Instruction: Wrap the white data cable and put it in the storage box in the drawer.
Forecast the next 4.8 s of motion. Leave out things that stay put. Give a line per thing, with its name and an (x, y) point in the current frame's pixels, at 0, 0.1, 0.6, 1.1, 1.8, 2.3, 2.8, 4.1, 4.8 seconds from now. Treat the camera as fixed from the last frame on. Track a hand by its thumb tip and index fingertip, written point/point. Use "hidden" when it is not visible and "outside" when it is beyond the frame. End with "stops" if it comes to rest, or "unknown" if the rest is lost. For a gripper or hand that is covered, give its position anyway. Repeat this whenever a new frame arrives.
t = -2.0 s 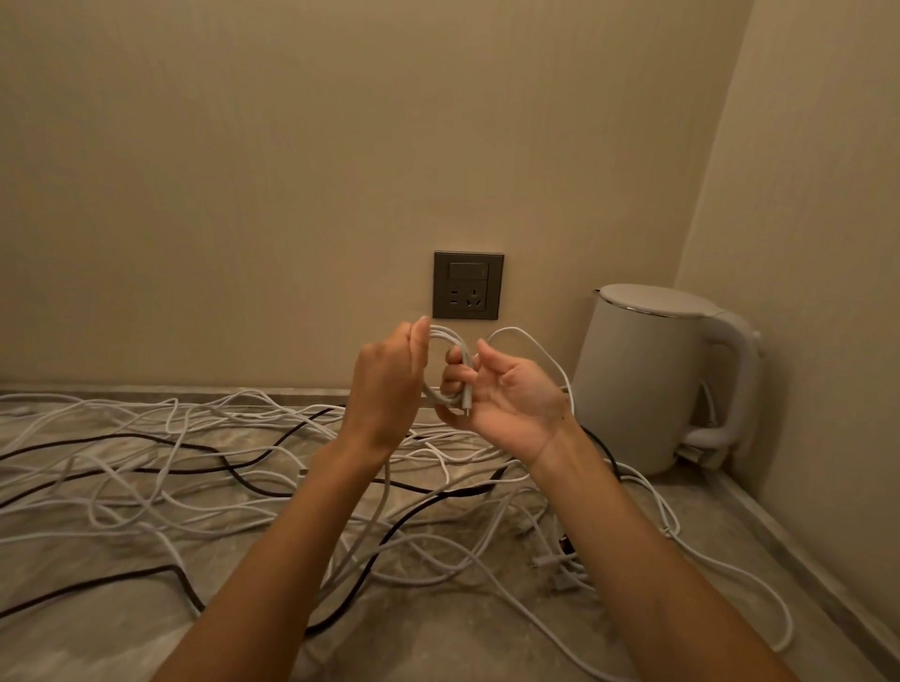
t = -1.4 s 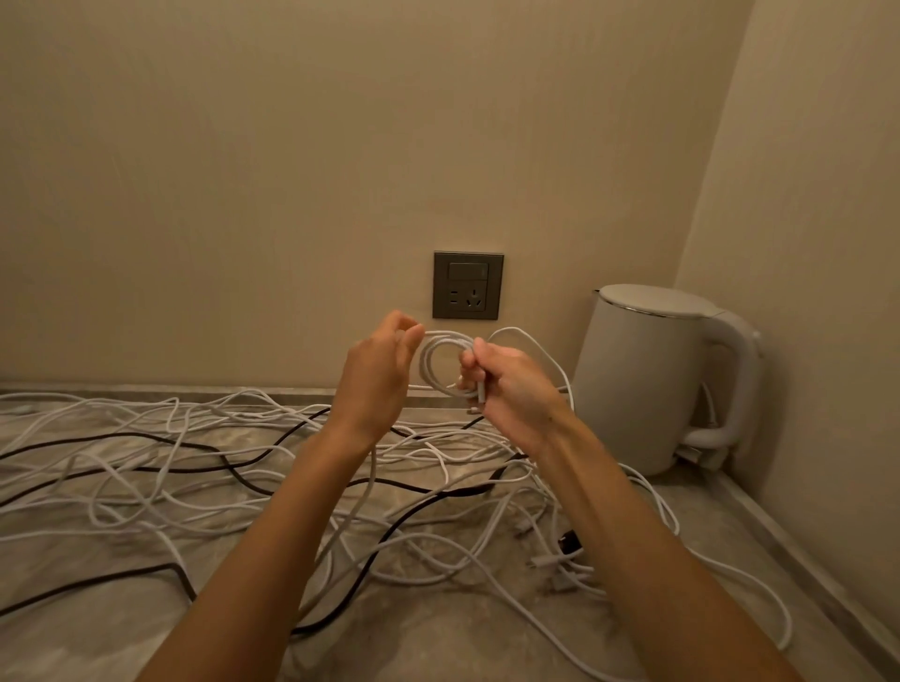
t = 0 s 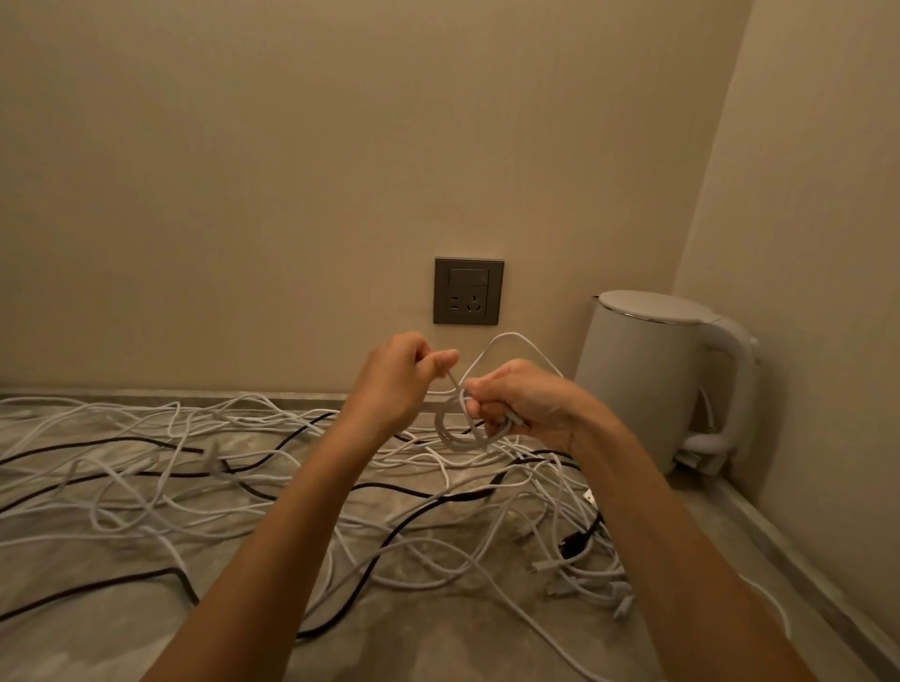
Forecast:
white data cable: (464, 419) (465, 406) (505, 338) (495, 332) (470, 401) (479, 447) (493, 363) (481, 368) (467, 367)
left hand: (457, 345)/(446, 365) (459, 336)/(452, 354) (478, 357)/(486, 388) (476, 367)/(476, 398) (452, 420)/(441, 434) (470, 394)/(457, 422) (478, 371)/(482, 380) (471, 362)/(470, 363) (451, 356)/(449, 352)
right hand: (458, 384)/(463, 413) (466, 371)/(461, 403) (528, 321)/(511, 329) (522, 316)/(518, 323) (478, 371)/(485, 387) (470, 418)/(480, 449) (504, 340)/(482, 362) (460, 369)/(449, 367) (470, 331)/(442, 374)

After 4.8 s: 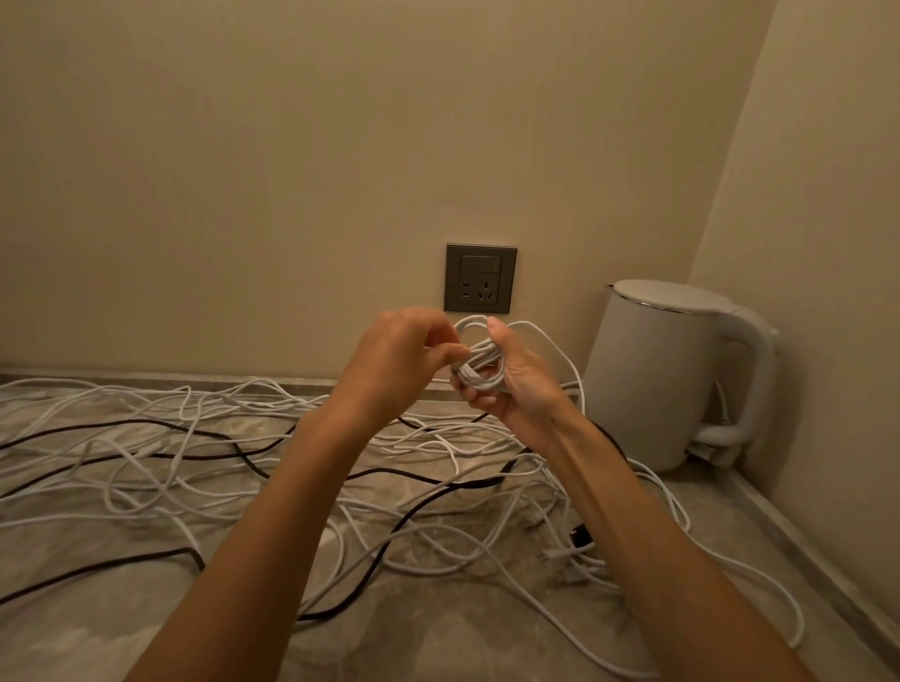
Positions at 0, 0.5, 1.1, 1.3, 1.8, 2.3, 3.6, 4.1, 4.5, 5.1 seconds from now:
white data cable: (480, 354) (489, 359) (487, 368) (479, 365) (472, 385) (469, 396) (477, 359) (366, 388) outside hidden
left hand: (464, 343)/(462, 339) (484, 348)/(487, 345) (479, 368)/(478, 359) (468, 371)/(466, 350) (454, 383)/(453, 371) (467, 382)/(455, 377) (438, 357)/(448, 396) (331, 378)/(341, 384) outside unknown
right hand: (484, 318)/(454, 361) (488, 319)/(460, 350) (474, 330)/(451, 351) (475, 332)/(451, 354) (465, 344)/(447, 374) (460, 362)/(448, 396) (490, 324)/(456, 366) (385, 371)/(374, 383) outside unknown

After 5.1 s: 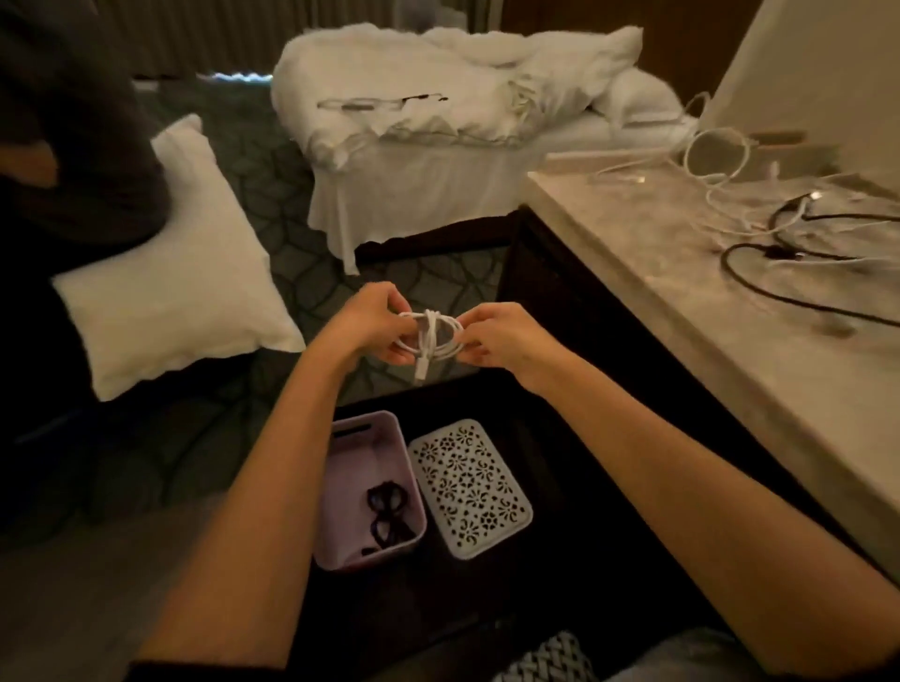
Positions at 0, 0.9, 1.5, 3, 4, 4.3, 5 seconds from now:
white data cable: (429, 336) (371, 454) (379, 470) hidden hidden hidden hidden
left hand: (415, 322)/(408, 318) (353, 451)/(356, 444) (365, 467)/(367, 462) outside outside outside outside
right hand: (457, 343)/(449, 336) (404, 446)/(402, 453) (396, 455)/(394, 461) outside outside unknown

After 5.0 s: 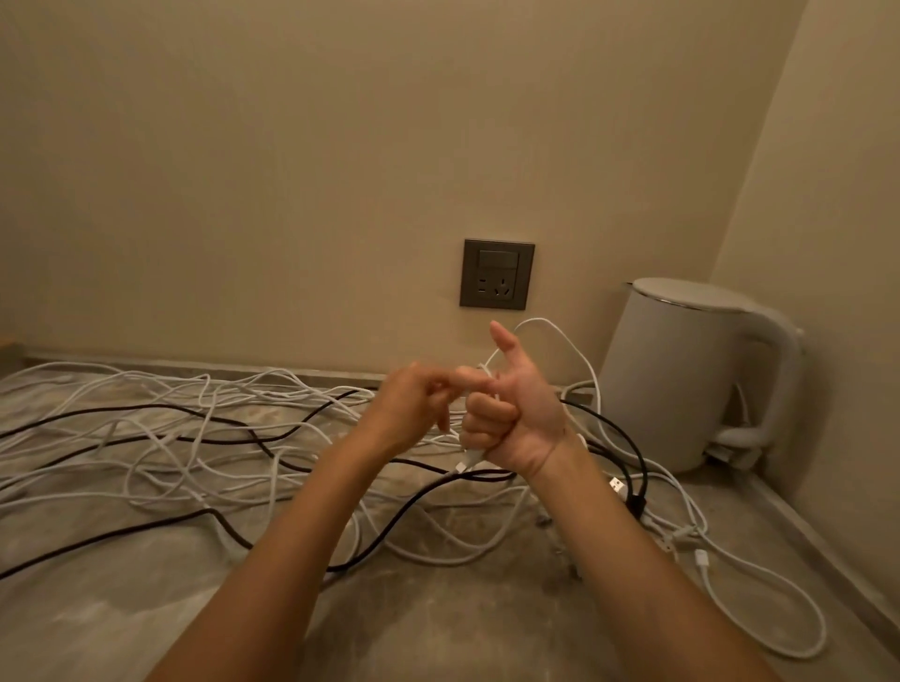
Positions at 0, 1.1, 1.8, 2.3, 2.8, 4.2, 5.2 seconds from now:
white data cable: (481, 408) (476, 399) (500, 389) (506, 372) (478, 396) (502, 382) (477, 395)
left hand: (464, 385)/(489, 388) (468, 373)/(459, 385) (495, 418)/(499, 431) (482, 408)/(472, 423) (471, 346)/(452, 349) (476, 382)/(465, 392) (474, 340)/(467, 391)
right hand: (490, 324)/(493, 385) (487, 326)/(466, 423) (572, 321)/(545, 353) (537, 311)/(480, 381) (497, 317)/(476, 413) (515, 312)/(478, 399) (501, 308)/(510, 391)

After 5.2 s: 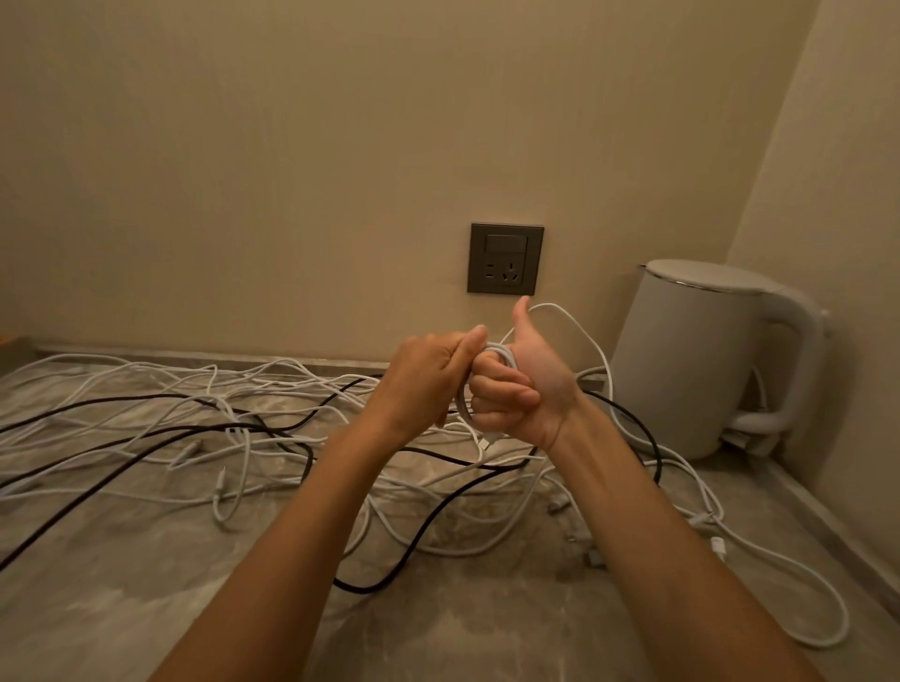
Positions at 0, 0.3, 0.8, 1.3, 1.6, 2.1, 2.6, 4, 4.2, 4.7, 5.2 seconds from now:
white data cable: (487, 382) (488, 388) (483, 348) (436, 325) (452, 330) (507, 319) (488, 375) (500, 339) (478, 410) (496, 345) (503, 323)
left hand: (483, 326)/(477, 378) (490, 327)/(483, 378) (465, 304)/(473, 336) (406, 286)/(428, 316) (415, 292)/(419, 322) (483, 349)/(485, 376) (436, 368)/(427, 385) (457, 370)/(436, 400) (439, 383)/(418, 399) (472, 334)/(471, 365) (468, 349)/(475, 375)
right hand: (511, 292)/(521, 378) (527, 301)/(512, 367) (503, 310)/(483, 327) (466, 315)/(450, 337) (478, 309)/(472, 335) (533, 297)/(529, 308) (489, 339)/(508, 355) (517, 315)/(522, 334) (478, 382)/(493, 401) (506, 329)/(494, 353) (520, 312)/(517, 312)

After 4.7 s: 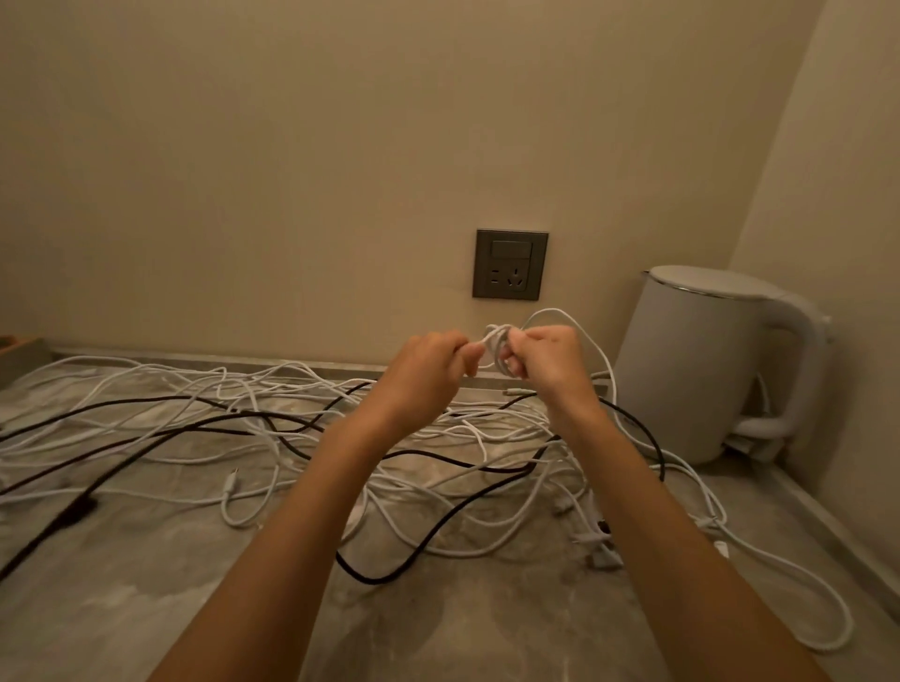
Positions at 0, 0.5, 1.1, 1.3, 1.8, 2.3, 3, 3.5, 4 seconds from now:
white data cable: (501, 349) (508, 328) (509, 336) (504, 346) (465, 384) (487, 371) (486, 377) (483, 378) (472, 382)
left hand: (477, 338)/(476, 368) (474, 353)/(481, 379) (489, 365)/(496, 337) (486, 355)/(500, 343) (475, 338)/(466, 343) (470, 361)/(487, 339) (479, 371)/(480, 358) (470, 365)/(470, 355) (463, 371)/(456, 368)
right hand: (511, 333)/(499, 357) (525, 317)/(522, 316) (517, 326)/(489, 321) (505, 350)/(481, 339) (478, 335)/(436, 360) (490, 328)/(458, 352) (483, 335)/(459, 360) (475, 343)/(454, 366) (470, 341)/(448, 371)

